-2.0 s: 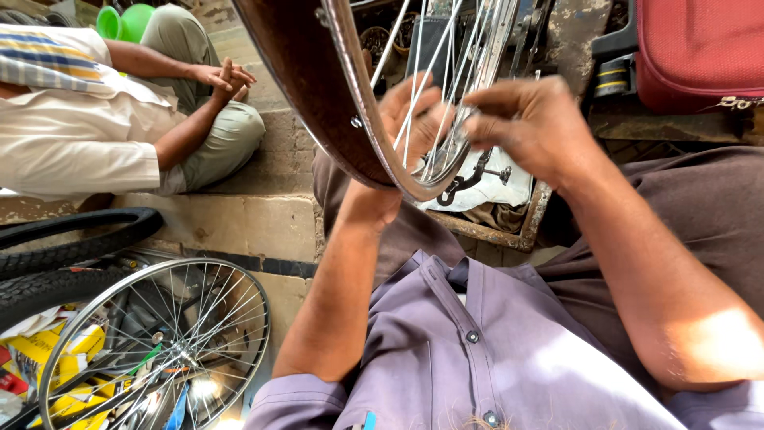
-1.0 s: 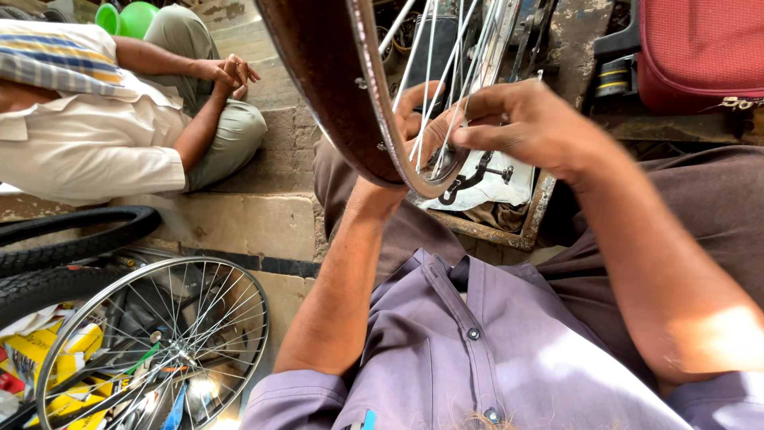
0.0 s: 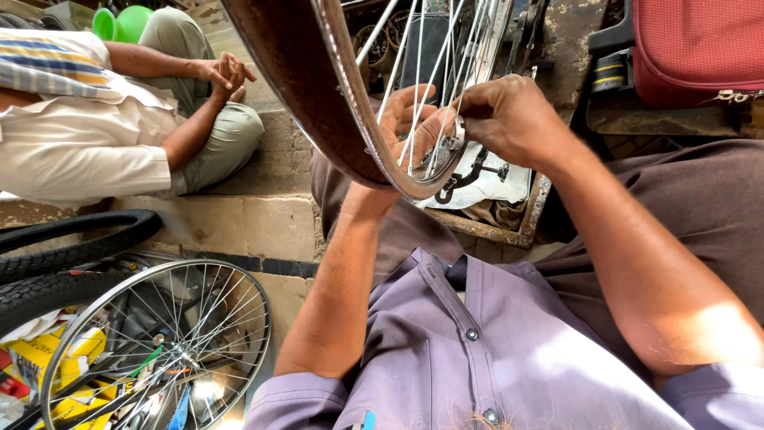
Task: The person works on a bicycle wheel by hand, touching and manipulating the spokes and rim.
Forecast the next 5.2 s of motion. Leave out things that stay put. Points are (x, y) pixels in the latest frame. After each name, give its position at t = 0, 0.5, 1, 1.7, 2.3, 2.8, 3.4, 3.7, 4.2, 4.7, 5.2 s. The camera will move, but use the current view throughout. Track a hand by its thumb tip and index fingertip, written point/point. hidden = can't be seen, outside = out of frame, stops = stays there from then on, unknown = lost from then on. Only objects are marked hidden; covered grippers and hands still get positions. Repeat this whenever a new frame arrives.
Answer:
bicycle wheel with rusty rim: (382, 84) (374, 82) (375, 82) (383, 78) (376, 75) (376, 82) (399, 66) (428, 53) (447, 34) (459, 16) (444, 16)
round metal spoke wrench: (457, 131) (473, 96) (440, 131) (448, 134) (457, 113) (444, 128) (455, 129) (458, 125) stops
left hand: (444, 121)/(422, 89) (430, 109)/(431, 97) (423, 110)/(426, 104) (442, 122)/(437, 105) (428, 114)/(424, 82) (430, 109)/(419, 90) (429, 127)/(423, 92) (436, 133)/(433, 109) (431, 134)/(430, 108) (431, 120)/(434, 108) (438, 141)/(440, 107)
right hand: (460, 129)/(455, 111) (476, 100)/(482, 66) (451, 135)/(442, 115) (446, 126)/(443, 112) (463, 115)/(457, 91) (445, 138)/(445, 117) (457, 134)/(449, 119) (459, 139)/(453, 122) (473, 136)/(463, 114) (459, 140)/(463, 123) (466, 124)/(472, 110)

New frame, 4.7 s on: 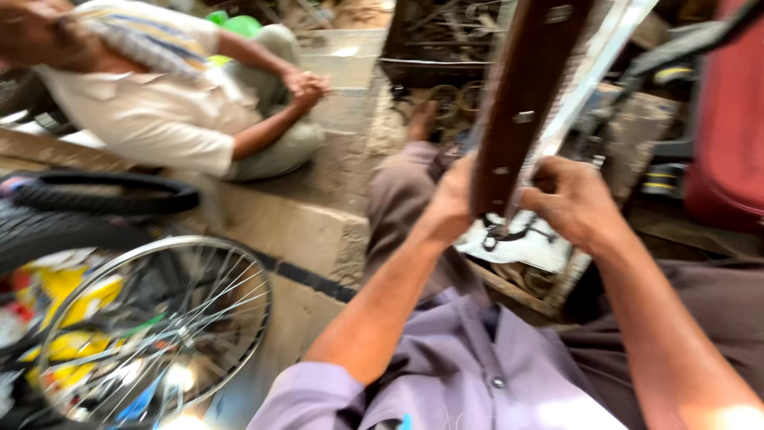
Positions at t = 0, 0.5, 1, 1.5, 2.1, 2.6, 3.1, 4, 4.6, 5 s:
bicycle wheel with rusty rim: (549, 98) (534, 94) (569, 86) (558, 140) (553, 156) (550, 160) (558, 144) (480, 133) (477, 137) (471, 136)
left hand: (499, 176)/(503, 166) (500, 195)/(506, 167) (517, 179)/(516, 168) (520, 175)/(523, 164) (524, 167)/(539, 157) (524, 175)/(520, 148) (521, 178)/(525, 159) (500, 186)/(506, 169) (504, 185)/(509, 167) (508, 173)/(495, 155)
right hand: (519, 199)/(525, 186) (529, 188)/(535, 177) (534, 203)/(531, 188) (552, 195)/(560, 187) (542, 202)/(548, 190) (541, 196)/(539, 177) (558, 196)/(557, 190) (521, 197)/(521, 181) (520, 199)/(521, 181) (515, 201)/(520, 181)

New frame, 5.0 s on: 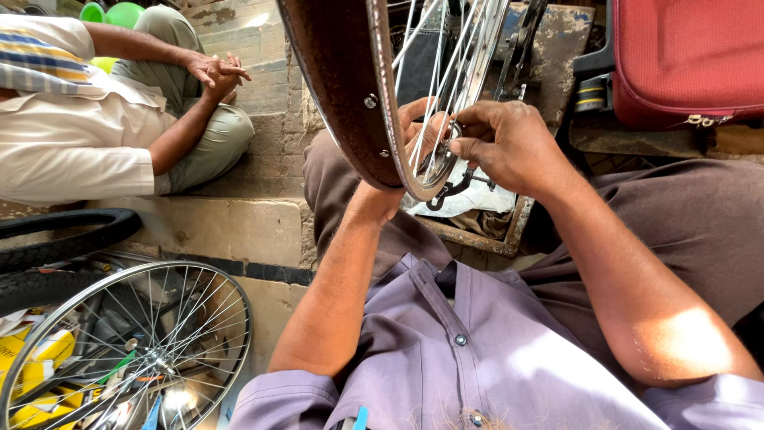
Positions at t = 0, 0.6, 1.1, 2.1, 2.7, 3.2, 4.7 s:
bicycle wheel with rusty rim: (394, 86) (390, 76) (386, 76) (442, 35) (400, 67) (396, 71) (377, 79)
round metal spoke wrench: (454, 134) (453, 129) (442, 135) (457, 130) (447, 125) (449, 127) (462, 103)
left hand: (439, 119)/(427, 102) (426, 111)/(432, 98) (433, 114)/(442, 100) (434, 140)/(432, 119) (427, 116)/(441, 118) (429, 117)/(446, 119) (408, 99)/(413, 84)
right hand: (454, 148)/(456, 125) (457, 134)/(456, 107) (441, 142)/(441, 120) (454, 140)/(451, 122) (452, 133)/(449, 114) (452, 132)/(453, 113) (464, 108)/(465, 80)

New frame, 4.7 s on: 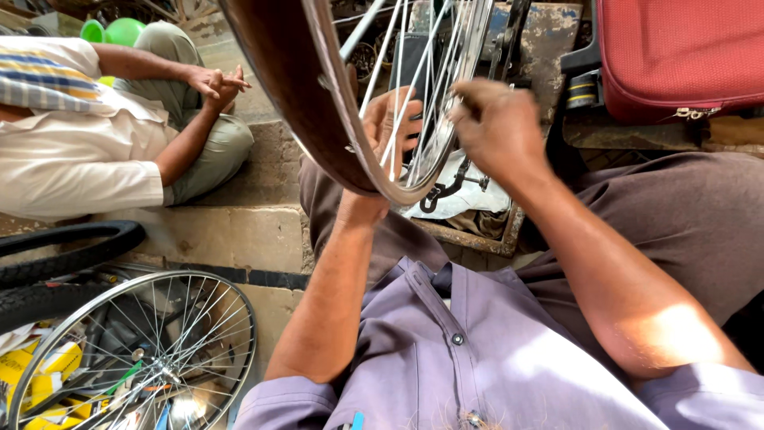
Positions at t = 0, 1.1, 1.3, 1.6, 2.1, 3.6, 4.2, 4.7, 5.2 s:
round metal spoke wrench: (454, 110) (445, 140) (440, 139) (441, 139) (445, 137) (437, 135) (437, 146) (437, 145) (444, 139)
left hand: (398, 109)/(405, 92) (433, 117)/(414, 103) (432, 117)/(415, 101) (431, 116)/(419, 98) (432, 119)/(421, 94) (420, 131)/(427, 108) (430, 129)/(437, 120) (420, 116)/(425, 112) (418, 113)/(427, 104)
right hand: (455, 114)/(456, 86) (452, 147)/(440, 125) (443, 143)/(437, 126) (457, 142)/(446, 119) (455, 139)/(449, 119) (446, 146)/(442, 124) (439, 152)/(442, 147) (440, 150)/(442, 144) (442, 141)/(442, 120)

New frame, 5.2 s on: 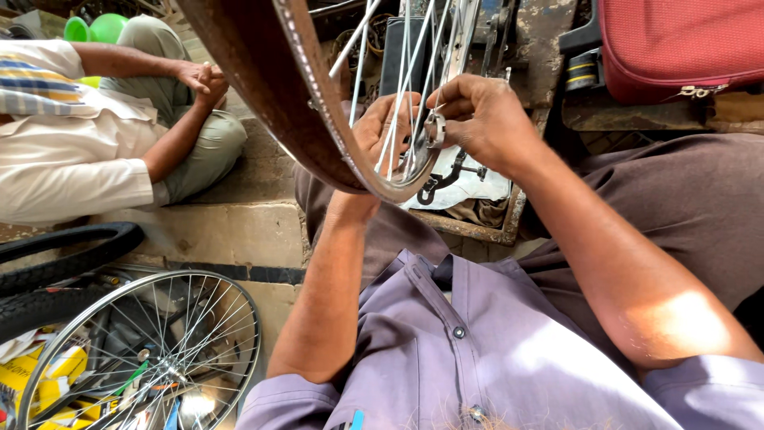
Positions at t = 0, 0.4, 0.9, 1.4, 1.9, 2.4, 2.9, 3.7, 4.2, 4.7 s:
bicycle wheel with rusty rim: (352, 86) (363, 87) (363, 88) (361, 87) (363, 88) (386, 87) (459, 75) (454, 74) (450, 74) (459, 73)
left hand: (405, 104)/(415, 94) (397, 102)/(404, 93) (421, 108)/(410, 95) (422, 114)/(403, 85) (410, 114)/(419, 96) (405, 152)/(408, 138) (437, 141)/(434, 126) (433, 139)/(430, 114) (427, 130)/(421, 111) (428, 131)/(425, 106)
right hand: (432, 132)/(431, 110) (431, 139)/(426, 124) (447, 138)/(438, 117) (436, 130)/(433, 118) (442, 125)/(431, 119) (444, 119)/(440, 105) (455, 130)/(457, 121) (456, 150)/(458, 143) (443, 124)/(450, 120) (452, 125)/(454, 117)

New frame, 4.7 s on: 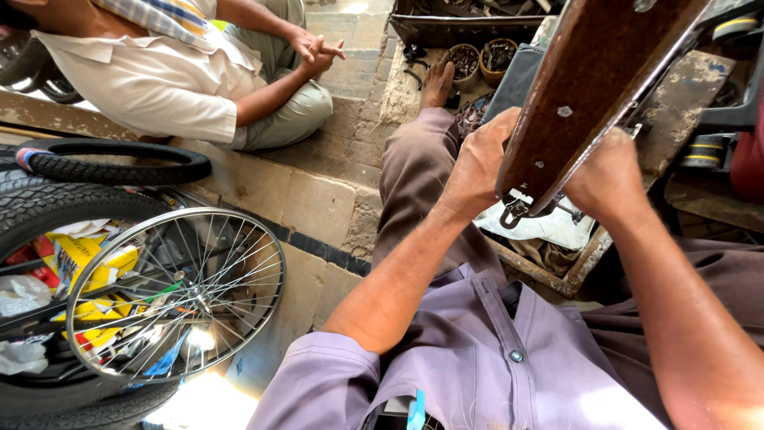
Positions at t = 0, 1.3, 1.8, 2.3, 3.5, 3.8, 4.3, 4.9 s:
bicycle wheel with rusty rim: (591, 93) (507, 93) (523, 97) (580, 76) (590, 53) (575, 54) (569, 60) (550, 66)
left hand: (541, 142)/(539, 118) (517, 149)/(522, 143) (515, 162)/(512, 124) (531, 134)/(531, 118) (527, 137)/(522, 120) (524, 142)/(527, 120) (528, 145)/(519, 120) (522, 144)/(520, 130)
right hand: (550, 143)/(552, 136) (539, 150)/(538, 134) (541, 165)/(533, 145) (551, 160)/(557, 141) (537, 159)/(533, 154) (540, 163)/(531, 142) (529, 163)/(519, 142) (538, 144)/(533, 133)

